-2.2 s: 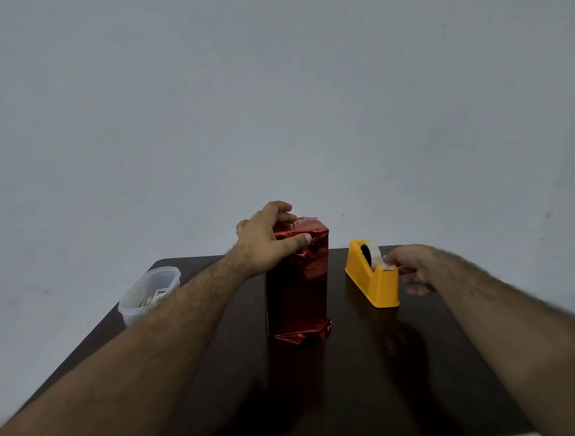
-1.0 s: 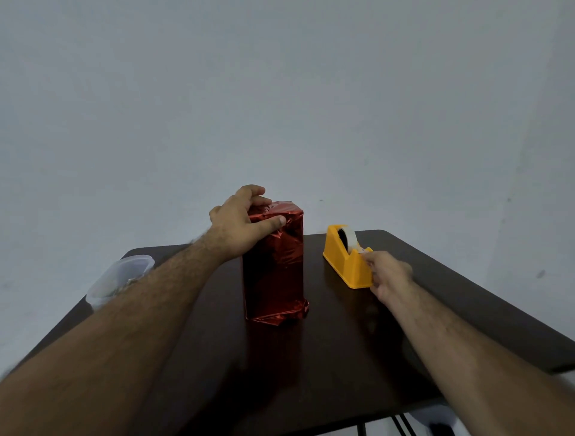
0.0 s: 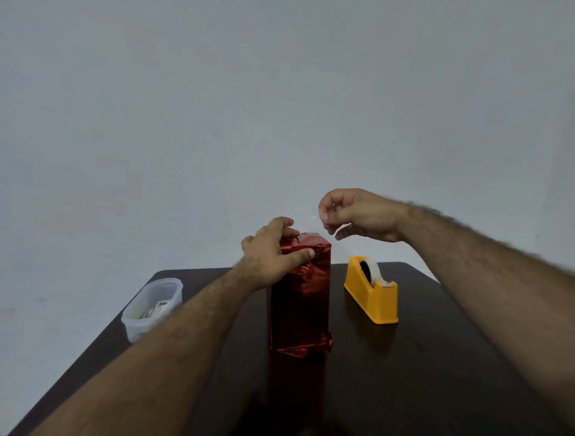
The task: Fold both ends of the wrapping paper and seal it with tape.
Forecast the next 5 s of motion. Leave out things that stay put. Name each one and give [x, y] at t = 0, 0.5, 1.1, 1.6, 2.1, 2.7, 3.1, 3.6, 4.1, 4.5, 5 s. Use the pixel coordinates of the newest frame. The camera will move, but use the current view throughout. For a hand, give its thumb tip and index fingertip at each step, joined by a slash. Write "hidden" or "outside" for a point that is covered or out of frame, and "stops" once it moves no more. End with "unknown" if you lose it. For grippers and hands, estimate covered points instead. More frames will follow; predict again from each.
piece of clear tape: [317, 218] [292, 236] [297, 240] [300, 240] hidden hidden hidden hidden hidden hidden hidden
left hand: [312, 249]/[291, 221] [308, 247]/[287, 217] [310, 247]/[287, 215] [308, 245]/[284, 214] [308, 246]/[285, 214] [310, 246]/[287, 212] [305, 252]/[287, 213] [289, 239]/[293, 238] [302, 256]/[259, 210] [330, 303]/[269, 229] [284, 313]/[259, 236]
right hand: [325, 222]/[322, 219] [294, 235]/[298, 237] [301, 236]/[306, 232] [297, 243]/[328, 240] [321, 230]/[344, 221] [340, 232]/[354, 227] [338, 243]/[324, 225] [308, 221]/[305, 222] [305, 264]/[317, 214] [294, 222]/[332, 208] [288, 248]/[296, 241]

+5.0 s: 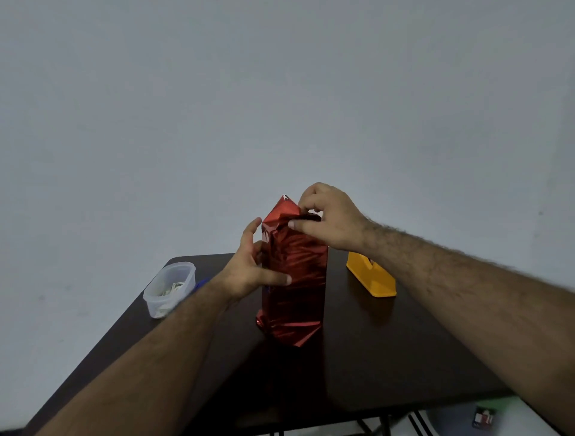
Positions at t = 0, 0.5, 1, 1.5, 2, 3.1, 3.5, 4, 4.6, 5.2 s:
left hand: [288, 285]/[263, 219] [279, 291]/[249, 229] [277, 299]/[270, 234] [282, 210]/[271, 200] [283, 220]/[283, 208] [284, 216]/[284, 222] [281, 216]/[287, 222] [285, 226]/[265, 206] [282, 227]/[292, 222] [285, 219]/[289, 225]
right hand: [289, 227]/[297, 220] [282, 216]/[283, 218] [281, 215]/[290, 215] [285, 214]/[289, 219] [298, 210]/[292, 209] [282, 214]/[284, 194] [291, 199]/[290, 210] [296, 208]/[290, 210] [302, 227]/[311, 215] [291, 217]/[298, 220]

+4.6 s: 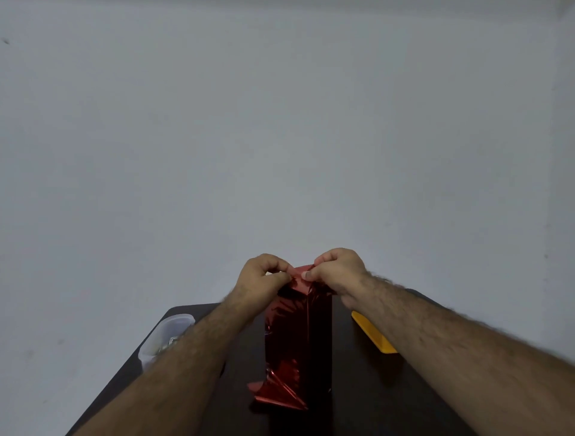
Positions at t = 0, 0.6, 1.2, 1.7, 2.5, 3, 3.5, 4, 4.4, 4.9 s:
left hand: [284, 281]/[293, 277] [286, 273]/[290, 279] [287, 272]/[293, 276] [292, 273]/[297, 275] [297, 275]/[299, 284] [294, 280]/[298, 280] stops
right hand: [303, 281]/[312, 268] [292, 271]/[299, 274] [301, 271]/[305, 270] [303, 282]/[310, 264] [306, 278]/[311, 269] [366, 295]/[364, 299] [389, 306]/[400, 309] [395, 310]/[401, 300] [390, 319]/[393, 313] [391, 320]/[401, 321]

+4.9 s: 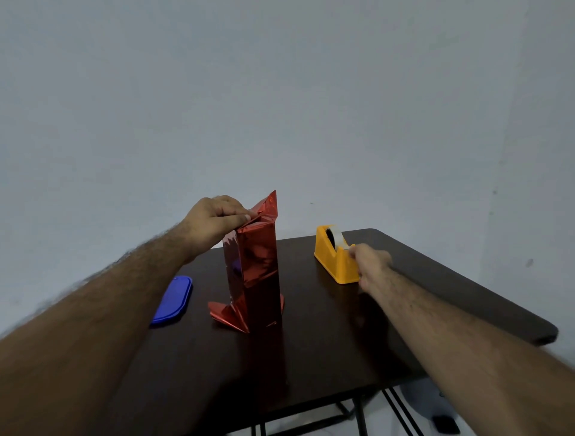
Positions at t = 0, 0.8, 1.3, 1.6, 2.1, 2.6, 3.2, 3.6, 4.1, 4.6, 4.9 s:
piece of clear tape: hidden [326, 227] [258, 213] [251, 215] [253, 217] [260, 221] [263, 220] [261, 218] [262, 222] [262, 222] hidden
left hand: [245, 216]/[252, 214] [252, 216]/[256, 217] [248, 219]/[248, 232] [246, 218]/[248, 232] [248, 219]/[243, 236] [246, 217]/[238, 235] [245, 217]/[237, 235] [246, 215]/[246, 232] [244, 214]/[239, 235] [244, 216]/[238, 235] [238, 221]/[250, 229]
right hand: [347, 252]/[357, 254] [323, 224]/[326, 225] [267, 212]/[263, 205] [266, 218]/[262, 215] [266, 221]/[262, 217] [253, 216]/[287, 208] [263, 221]/[282, 219] [251, 215]/[281, 216] [274, 217]/[283, 199] [267, 225]/[280, 193] [240, 251]/[245, 210]

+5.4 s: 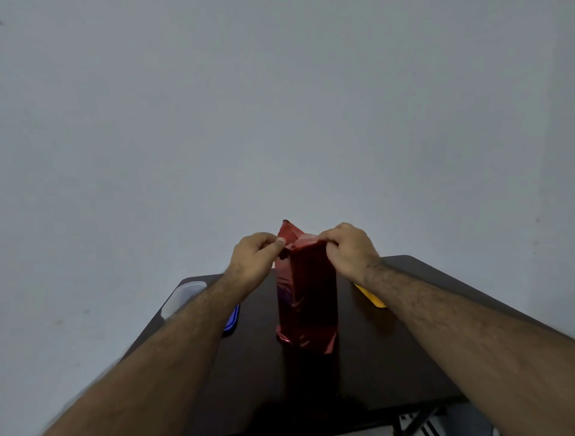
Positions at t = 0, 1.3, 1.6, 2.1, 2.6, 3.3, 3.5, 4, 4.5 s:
left hand: [280, 240]/[284, 244] [305, 228]/[317, 236] [307, 233]/[310, 247] [306, 238]/[314, 243] [304, 238]/[312, 239] [304, 237]/[311, 247] stops
right hand: [330, 243]/[316, 244] [323, 231]/[313, 236] [325, 233]/[319, 240] [359, 240]/[354, 248] [385, 267]/[397, 270] [386, 275]/[396, 269] [389, 278]/[399, 279] [388, 282]/[406, 288] [392, 284]/[400, 285]

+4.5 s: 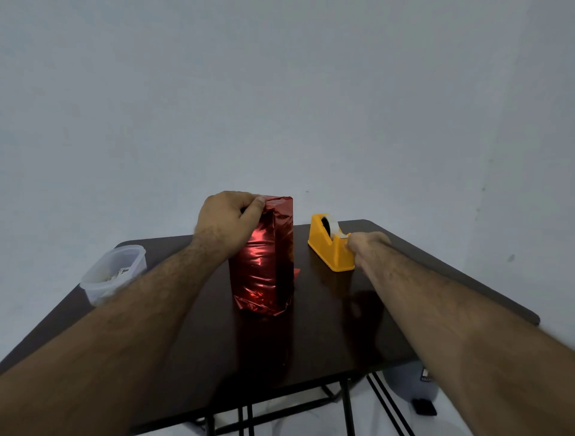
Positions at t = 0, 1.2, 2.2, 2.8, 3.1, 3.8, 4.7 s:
piece of clear tape: [346, 236] [287, 179] [279, 147] [267, 159] [267, 191] hidden hidden
left hand: [258, 194]/[264, 208] [255, 207]/[255, 182] [272, 155]/[269, 161] [259, 165]/[266, 167] [260, 184]/[265, 184] [264, 202]/[263, 194] [276, 194]/[247, 191]
right hand: [350, 248]/[358, 249] [291, 176]/[290, 177] [279, 153]/[279, 155] [276, 189]/[291, 163] [270, 227]/[274, 191] [271, 232]/[280, 181] [271, 229]/[281, 201]

